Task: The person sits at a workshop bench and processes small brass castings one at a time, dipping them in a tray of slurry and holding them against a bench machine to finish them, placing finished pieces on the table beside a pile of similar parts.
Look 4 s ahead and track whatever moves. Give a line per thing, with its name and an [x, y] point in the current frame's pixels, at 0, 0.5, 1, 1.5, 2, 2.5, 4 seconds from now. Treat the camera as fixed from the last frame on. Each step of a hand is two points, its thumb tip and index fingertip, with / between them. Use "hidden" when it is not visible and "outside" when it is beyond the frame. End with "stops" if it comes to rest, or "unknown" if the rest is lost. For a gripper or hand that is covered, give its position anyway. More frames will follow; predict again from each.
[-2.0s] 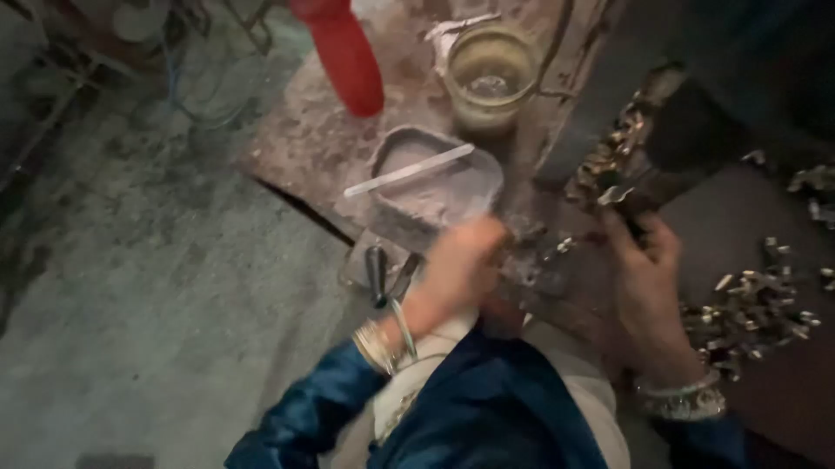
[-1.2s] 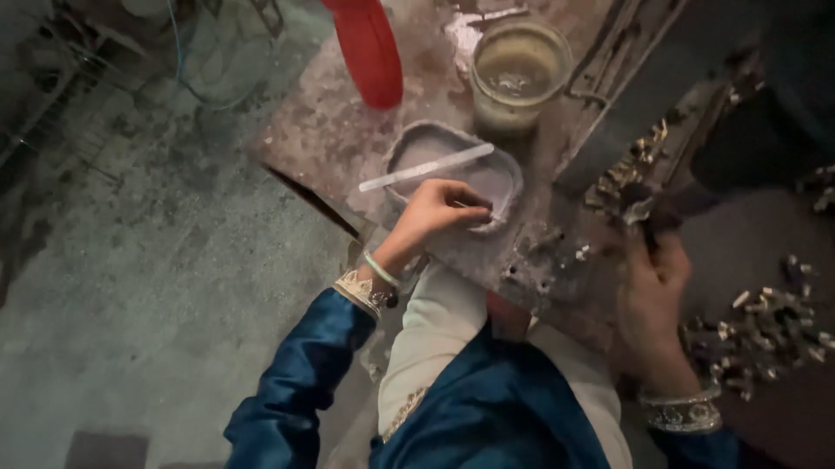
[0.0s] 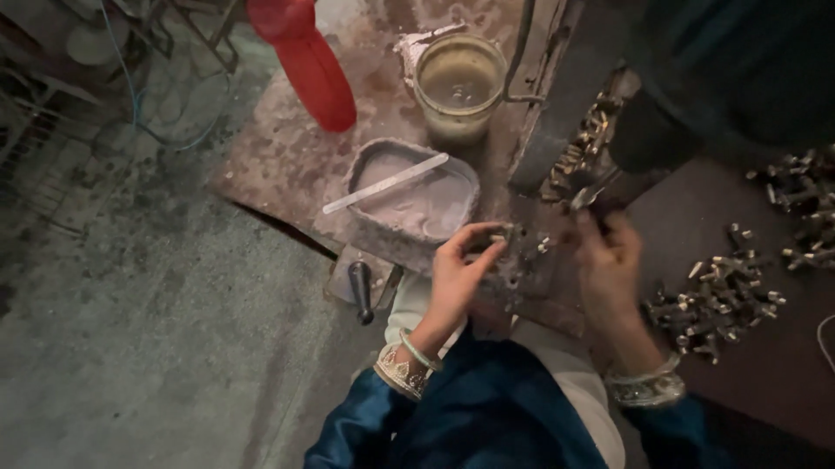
small brass casting: [586, 198] [618, 196] hidden hidden hidden hidden hidden
small brass casting: [540, 246] [539, 255] [537, 263] [567, 230] [578, 203] stops
small brass casting: hidden hidden hidden hidden hidden [598, 329] [528, 259]
left hand: [502, 247]/[500, 226] [580, 211]/[581, 163] [521, 261]/[527, 241] [555, 250]/[558, 222] [565, 315]/[571, 299] [590, 336]/[603, 308] [527, 302]/[531, 292]
right hand: [590, 222]/[601, 216] [593, 226]/[588, 236] [545, 310]/[546, 288] [571, 251]/[567, 230] [576, 222]/[574, 213] [581, 226]/[569, 212] [582, 224]/[575, 218]

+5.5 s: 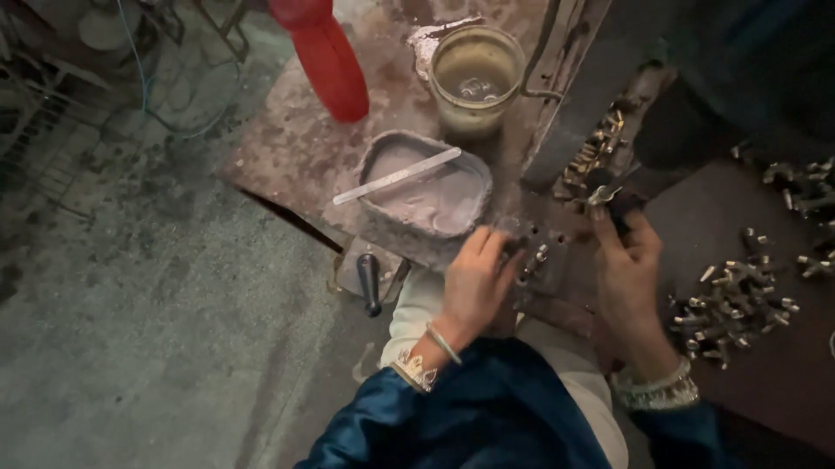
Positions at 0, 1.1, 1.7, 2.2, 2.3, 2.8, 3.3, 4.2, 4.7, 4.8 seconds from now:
small brass casting: [601, 197] [614, 203] [532, 194] hidden hidden hidden hidden hidden hidden hidden
small brass casting: [536, 258] [536, 258] [536, 258] [568, 233] [585, 215] [609, 192] [607, 195] [587, 192] [604, 186] [604, 183]
left hand: [520, 258]/[513, 241] [573, 227]/[588, 202] [505, 232]/[512, 220] [559, 261]/[556, 227] [578, 236]/[578, 205] [561, 308]/[575, 293] [635, 307]/[638, 273] [704, 259]/[710, 253] [687, 245]/[682, 247] [697, 239]/[695, 242]
right hand: [600, 213]/[597, 212] [597, 226]/[593, 213] [558, 296]/[559, 264] [575, 255]/[577, 232] [585, 238]/[577, 223] [590, 213]/[586, 208] [589, 215]/[582, 205] [575, 210]/[583, 207] [590, 203]/[594, 198] [591, 202]/[595, 194]

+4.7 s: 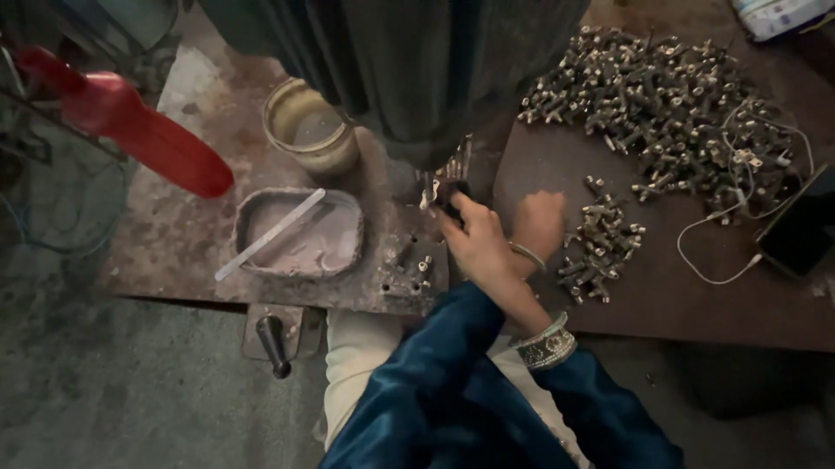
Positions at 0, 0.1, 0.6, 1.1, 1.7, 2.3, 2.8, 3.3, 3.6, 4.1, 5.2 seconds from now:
small brass casting: [431, 195] [430, 193] [432, 199] [451, 204] [442, 200] [438, 206] [438, 206] [442, 201] [421, 221] hidden hidden
small brass casting: [425, 268] [425, 268] [425, 268] [425, 268] [425, 268] [425, 268] [425, 268] [425, 268] [427, 269] [430, 271] [432, 213]
left hand: [555, 209]/[553, 212] [558, 202]/[558, 205] [523, 298]/[525, 281] [306, 268]/[309, 255] [310, 260]/[315, 261] [401, 318]/[396, 307] [408, 296]/[391, 294] [400, 278]/[387, 256] [377, 247]/[336, 208] [417, 285]/[416, 268] [465, 311]/[463, 298]
right hand: [435, 211]/[442, 204] [435, 210]/[441, 200] [438, 215]/[436, 207] [463, 222]/[470, 224] [453, 215]/[463, 212] [449, 217]/[455, 227] [449, 217]/[452, 222] [452, 223]/[451, 226] [454, 228]/[448, 217] [453, 286]/[454, 274] [440, 223]/[434, 215]

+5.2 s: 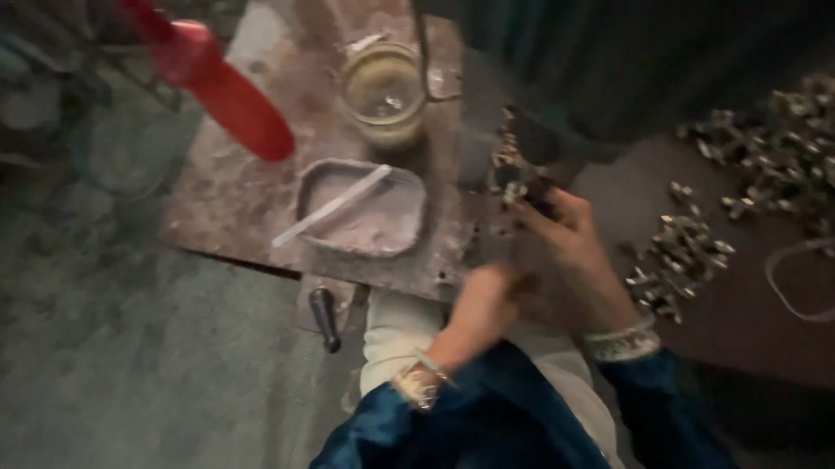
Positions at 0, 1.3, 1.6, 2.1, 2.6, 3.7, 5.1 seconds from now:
small brass casting: [515, 193] [519, 183] [517, 185] [527, 178] [532, 188] [525, 185] [528, 200]
small brass pin: hidden [550, 272] [550, 272] hidden hidden [467, 279] hidden
left hand: [531, 297]/[529, 283] [493, 293]/[499, 257] [492, 267]/[493, 235] [525, 304]/[533, 289] [386, 235]/[385, 236] [478, 288]/[472, 277] [456, 226]/[468, 204]
right hand: [523, 204]/[515, 195] [530, 207]/[514, 193] [528, 201]/[513, 187] [525, 204]/[518, 198] [536, 201]/[537, 189] [530, 208]/[527, 206] [534, 241]/[534, 241]

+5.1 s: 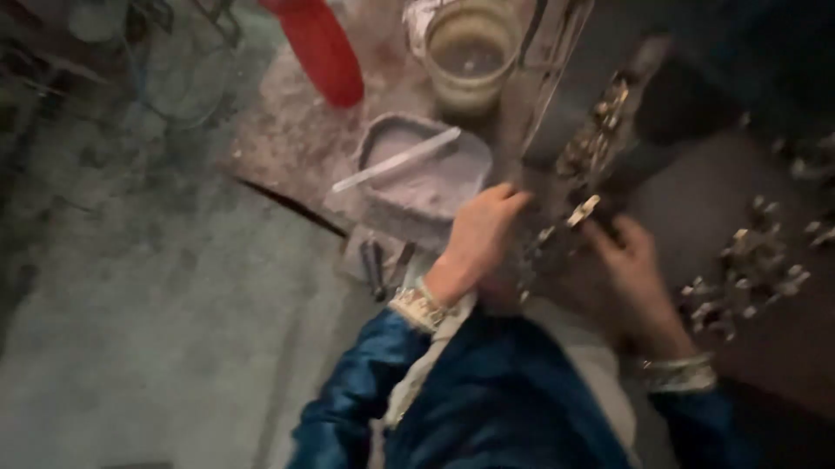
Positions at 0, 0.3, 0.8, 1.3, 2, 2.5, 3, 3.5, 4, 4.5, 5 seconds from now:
small brass casting: [583, 211] [590, 197] [580, 193] hidden hidden hidden hidden hidden hidden hidden hidden
small brass casting: [540, 241] [540, 241] hidden hidden [560, 222] [592, 192] [601, 188] [585, 191] [587, 196] [597, 194] [594, 195]
small brass casting: hidden hidden hidden hidden hidden hidden [676, 292] [610, 308] [572, 282] [535, 256] [535, 256]
small brass pin: hidden hidden hidden hidden hidden hidden hidden hidden [604, 277] [553, 257] [502, 238]
left hand: [510, 221]/[528, 202] [510, 227]/[519, 206] [556, 212]/[544, 156] [534, 221]/[530, 199] [551, 238]/[553, 214] [561, 298]/[561, 289] [688, 306]/[682, 278] [591, 315]/[605, 294] [520, 286]/[532, 229] [560, 317]/[572, 304] [429, 214]/[428, 214]
right hand: [580, 252]/[580, 253] [586, 221]/[588, 221] [589, 220]/[583, 212] [560, 262]/[553, 258] [563, 242]/[563, 229] [582, 213]/[577, 201] [583, 205]/[575, 193] [584, 208]/[571, 193] [585, 211]/[572, 201] [582, 209]/[582, 208] [595, 217]/[604, 209]

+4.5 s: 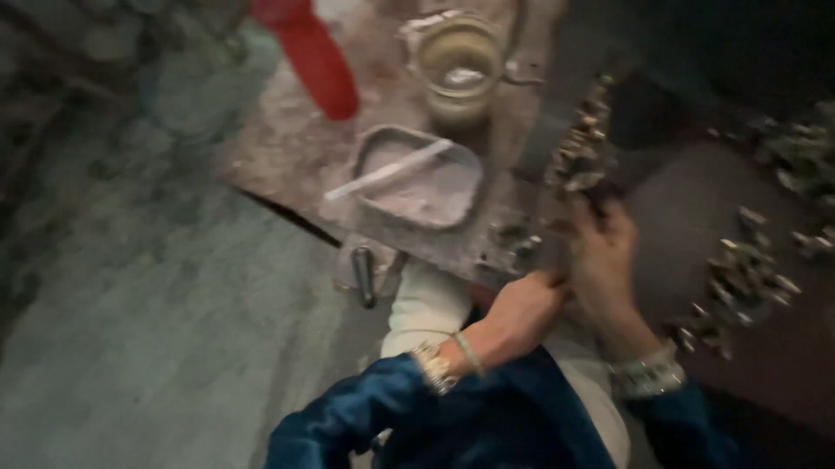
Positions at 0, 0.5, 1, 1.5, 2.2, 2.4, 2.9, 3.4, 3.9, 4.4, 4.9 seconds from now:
small brass casting: [587, 182] [591, 184] [586, 182] [586, 185] [582, 183] [577, 184] [580, 182] [576, 206] hidden hidden hidden
small brass casting: [524, 245] [524, 245] [524, 245] [524, 245] [524, 245] [524, 245] [524, 245] [525, 260] [525, 272] [551, 225] [580, 188]
small brass pin: [546, 248] [494, 230] [443, 212] [495, 259] hidden hidden hidden hidden hidden hidden hidden
left hand: [558, 308]/[570, 296] [425, 210]/[424, 210] [431, 206]/[440, 199] [489, 274]/[489, 259] [511, 242]/[503, 219] [502, 250]/[509, 232] [496, 265]/[494, 239] [539, 233]/[572, 201] [517, 265]/[522, 252] [534, 238]/[535, 212] [528, 219]/[540, 189]
right hand: [576, 198]/[576, 198] [589, 207]/[599, 199] [583, 196]/[581, 194] [585, 201]/[590, 196] [577, 201]/[573, 195] [573, 201]/[570, 194] [573, 204]/[569, 204] [573, 221]/[570, 209] [544, 283]/[549, 268] [560, 247]/[570, 233] [575, 210]/[577, 195]

